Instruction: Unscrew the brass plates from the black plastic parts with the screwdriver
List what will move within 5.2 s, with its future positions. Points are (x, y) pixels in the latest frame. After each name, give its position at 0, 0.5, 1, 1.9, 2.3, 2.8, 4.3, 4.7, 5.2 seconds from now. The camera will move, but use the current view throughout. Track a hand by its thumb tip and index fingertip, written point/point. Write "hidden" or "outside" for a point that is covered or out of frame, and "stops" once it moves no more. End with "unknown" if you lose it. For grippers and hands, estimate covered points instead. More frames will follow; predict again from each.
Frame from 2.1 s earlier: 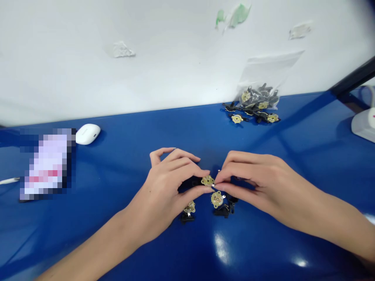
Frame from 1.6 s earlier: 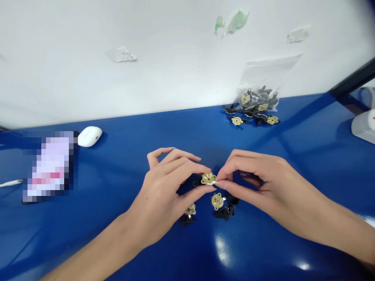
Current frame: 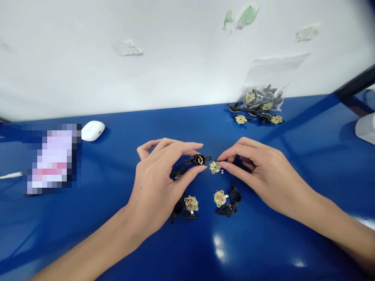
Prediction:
black plastic housing: (200, 160) (200, 161) (201, 162) (204, 166) (209, 173) (208, 174) (203, 166) (204, 167) (206, 159)
red and purple screwdriver: (248, 162) (241, 156) (241, 158) (248, 158) (251, 170) (243, 169) (243, 164) (249, 163) (261, 169)
small copper contact: (200, 160) (201, 161) (202, 162) (205, 166) (211, 173) (210, 176) (220, 167) hidden hidden
left hand: (202, 165)/(203, 152) (202, 165)/(202, 156) (203, 167)/(205, 156) (204, 172)/(209, 154) (211, 179)/(215, 158) (210, 178)/(215, 161) (205, 171)/(207, 152) (206, 172)/(208, 154) (210, 168)/(218, 159)
right hand: (222, 162)/(220, 165) (215, 161)/(220, 165) (214, 164)/(220, 167) (219, 160)/(221, 165) (223, 170)/(217, 170) (220, 171)/(217, 176) (223, 165)/(223, 170) (226, 163)/(223, 168) (223, 175)/(223, 162)

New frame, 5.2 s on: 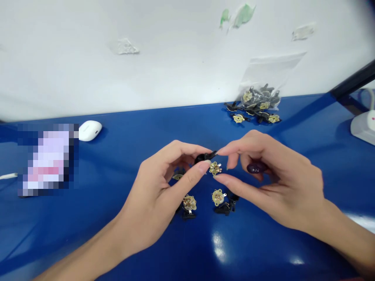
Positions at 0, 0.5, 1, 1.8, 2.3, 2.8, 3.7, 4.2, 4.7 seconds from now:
black plastic housing: (203, 158) (212, 167) (214, 175) (223, 171) (233, 143) (221, 171) (225, 145) (224, 149) (222, 156)
small black plastic lever: hidden (220, 167) (212, 172) (201, 178) (181, 174) (188, 193) (169, 173) (167, 167) (165, 166)
red and purple screwdriver: (257, 168) (275, 175) (267, 179) (261, 167) (272, 160) (269, 182) (260, 157) (255, 155) (252, 158)
left hand: (207, 167)/(215, 158) (214, 161)/(229, 154) (216, 167)/(229, 161) (208, 159)/(230, 170) (190, 151)/(216, 151) (210, 161)/(235, 173) (190, 145)/(199, 151) (183, 143)/(196, 149) (180, 142)/(194, 148)
right hand: (220, 174)/(220, 161) (227, 170)/(225, 167) (224, 172)/(223, 178) (219, 198)/(223, 153) (227, 163)/(237, 130) (219, 192)/(224, 150) (223, 161)/(224, 136) (228, 157)/(222, 144) (225, 161)/(218, 154)

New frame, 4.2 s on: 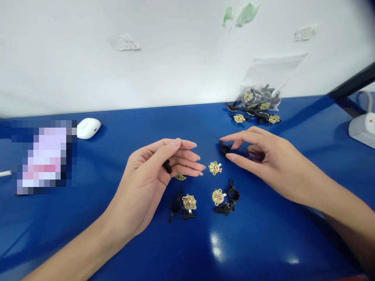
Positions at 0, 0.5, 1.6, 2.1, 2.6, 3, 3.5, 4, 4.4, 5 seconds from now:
black plastic housing: (225, 148) (222, 156) (220, 158) stops
small black plastic lever: (168, 166) (166, 165) (183, 169) (198, 187) (214, 160) (216, 163) (226, 144) (216, 155) (212, 159) (212, 159)
red and purple screwdriver: (255, 155) (253, 158) (277, 169) (250, 199) (263, 173) (269, 169) (285, 155) (257, 159) (247, 158) (260, 169)
tiny metal spring: hidden hidden hidden hidden (189, 178) hidden hidden hidden hidden (176, 176)
left hand: (184, 142)/(198, 148) (181, 141)/(196, 147) (174, 129)/(212, 138) (187, 137)/(232, 153) (202, 153)/(233, 162) (214, 162)/(230, 165) (207, 156)/(220, 159) (195, 150)/(203, 143) (193, 147)/(201, 142) (216, 163)/(214, 151)
right hand: (229, 157)/(222, 144) (226, 161)/(218, 153) (230, 164)/(222, 151) (209, 194)/(198, 185) (226, 166)/(212, 160) (225, 164)/(218, 163) (235, 148)/(234, 148) (222, 160)/(219, 155) (219, 159)/(212, 153) (220, 171)/(213, 164)

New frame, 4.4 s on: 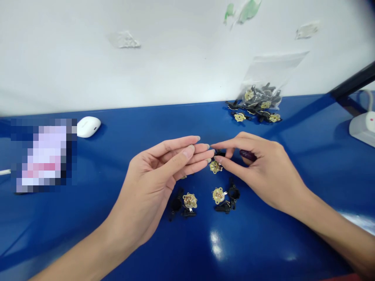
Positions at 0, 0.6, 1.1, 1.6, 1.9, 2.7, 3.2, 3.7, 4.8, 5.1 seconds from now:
red and purple screwdriver: (248, 156) (261, 167) (265, 155) (248, 162) (260, 156) (258, 160) (257, 162) hidden hidden (262, 162)
tiny metal spring: hidden (177, 174) (174, 168) (169, 161) (176, 162) (199, 184) hidden hidden hidden hidden
left hand: (194, 146)/(202, 140) (217, 162)/(215, 149) (204, 152)/(217, 156) (177, 138)/(201, 145) (176, 135)/(210, 137) (190, 148)/(244, 157) (198, 133)/(221, 132) (129, 127)/(159, 111) (145, 130)/(155, 118) (156, 134)/(157, 120)
right hand: (220, 157)/(213, 152) (221, 169)/(214, 162) (225, 155)/(227, 159) (222, 161)/(217, 166) (228, 155)/(222, 154) (211, 177)/(204, 186) (225, 161)/(223, 163) (222, 164)/(216, 167) (228, 158)/(220, 158) (231, 172)/(225, 172)

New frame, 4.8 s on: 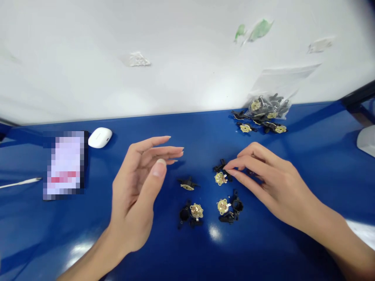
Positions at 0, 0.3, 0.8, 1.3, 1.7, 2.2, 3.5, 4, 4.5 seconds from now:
red and purple screwdriver: hidden (267, 182) (264, 185) (262, 188) (261, 190) (261, 192) (245, 174) (250, 174) (284, 184)
black plastic housing: (237, 205) (237, 205) (238, 205) (239, 198) (246, 197) (251, 199) (252, 201) (252, 201) (257, 195)
left hand: (163, 158)/(169, 141) (171, 159)/(171, 142) (174, 162)/(171, 145) (175, 162)/(173, 145) (174, 162)/(173, 145) (175, 161)/(176, 145) (177, 166)/(176, 147) stops
right hand: (235, 174)/(226, 173) (237, 189)/(231, 188) (239, 215)/(236, 203) (239, 205)/(235, 198) (244, 201)/(239, 200) (241, 204)/(247, 203) (227, 176)/(224, 177) (229, 174)/(224, 176) (255, 206)/(251, 196)

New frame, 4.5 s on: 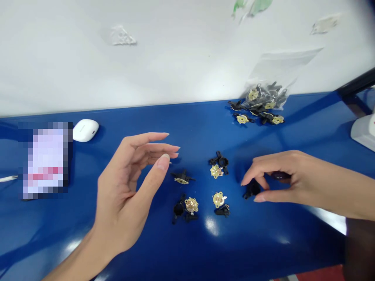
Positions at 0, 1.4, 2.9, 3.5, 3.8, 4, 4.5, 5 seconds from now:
red and purple screwdriver: (281, 176) (261, 188) (262, 161) (243, 160) (243, 155) (239, 167) (238, 171) (240, 174)
black plastic housing: (253, 187) (234, 200) (233, 205) stops
black part with brass plate: (182, 178) (182, 178) (188, 177) (186, 178) (179, 181) (184, 184) (192, 181) (188, 177)
left hand: (169, 159)/(167, 139) (177, 161)/(176, 149) (184, 176)/(198, 172) (185, 178)/(198, 176) (182, 172)/(195, 169) (187, 174)/(198, 172) (200, 188)/(200, 174) (194, 184)/(195, 173)
right hand: (252, 198)/(247, 189) (237, 204)/(226, 200) (269, 130)/(232, 135) (247, 137)/(233, 156) (249, 134)/(235, 157) (245, 146)/(230, 163) (245, 153)/(232, 170) (252, 158)/(238, 174)

